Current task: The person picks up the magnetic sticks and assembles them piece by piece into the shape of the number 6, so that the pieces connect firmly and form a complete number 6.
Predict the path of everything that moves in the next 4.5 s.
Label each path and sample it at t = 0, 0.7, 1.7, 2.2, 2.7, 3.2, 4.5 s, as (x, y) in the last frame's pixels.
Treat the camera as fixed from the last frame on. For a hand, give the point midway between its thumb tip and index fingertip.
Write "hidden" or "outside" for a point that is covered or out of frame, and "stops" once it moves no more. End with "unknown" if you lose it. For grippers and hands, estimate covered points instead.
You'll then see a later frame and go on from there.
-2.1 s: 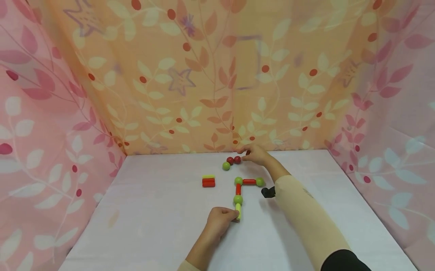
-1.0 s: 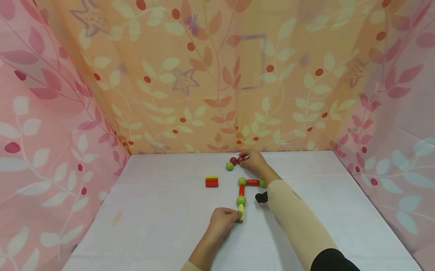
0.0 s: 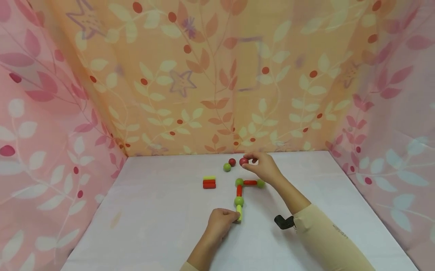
red magnetic ball: (243, 162) (251, 196) (250, 215) (248, 216) stops
magnetic stick-and-ball assembly: (239, 196) (241, 195) (244, 190) stops
left hand: (239, 218) (240, 216) (244, 209) (245, 209) (245, 209) (244, 208) (203, 187)
right hand: (242, 163) (250, 198) (250, 215) stops

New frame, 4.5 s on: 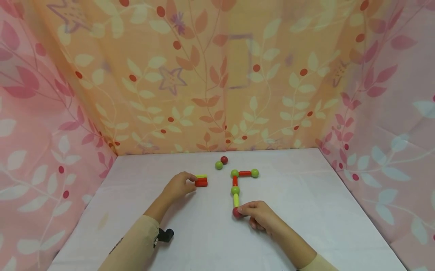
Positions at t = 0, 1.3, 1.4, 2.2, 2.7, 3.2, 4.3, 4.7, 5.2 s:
red magnetic stick: (201, 184) (201, 185) (201, 186) (216, 217) (231, 230) (236, 232) stops
left hand: (194, 185) (196, 189) (196, 190) (212, 219) (226, 232) (231, 234) (231, 232) (231, 222) (234, 217)

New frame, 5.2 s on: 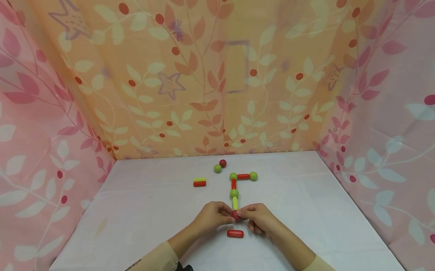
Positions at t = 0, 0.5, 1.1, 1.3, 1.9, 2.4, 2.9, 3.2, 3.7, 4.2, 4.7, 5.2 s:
red magnetic stick: (235, 233) (235, 233) (235, 233) (235, 233) (235, 234) (236, 232) (241, 198) (244, 190) stops
right hand: (237, 215) (237, 215) (241, 219) (240, 225) (236, 236) (238, 233) (242, 200) (245, 193) stops

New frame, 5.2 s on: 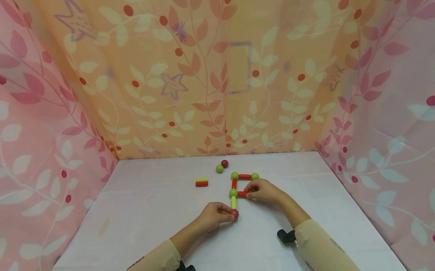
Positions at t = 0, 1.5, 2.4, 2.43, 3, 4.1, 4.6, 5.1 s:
yellow-green magnetic stick: (202, 180) (202, 180) (201, 179) (201, 179) (201, 180) (218, 168) (237, 187) (243, 204)
right hand: (245, 195) (205, 175) (203, 180) (203, 180) (203, 180) (220, 170) (240, 189) (247, 206)

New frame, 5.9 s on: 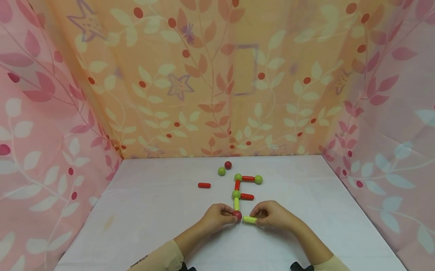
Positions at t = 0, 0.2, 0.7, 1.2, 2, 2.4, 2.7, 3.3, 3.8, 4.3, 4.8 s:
left hand: (235, 218) (235, 218) (236, 218) (237, 219) (236, 220) (236, 213) (240, 200) (247, 198) (245, 200) stops
right hand: (253, 222) (252, 222) (253, 221) (253, 217) (253, 218) (253, 219) (253, 219) (253, 219) (253, 219) (252, 193) (241, 154)

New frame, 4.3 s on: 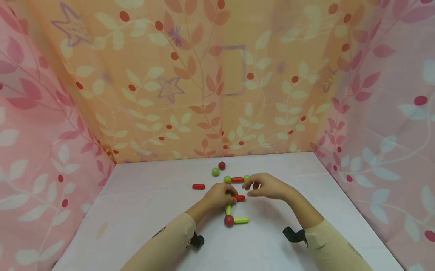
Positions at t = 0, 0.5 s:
right hand: (245, 192) (233, 153)

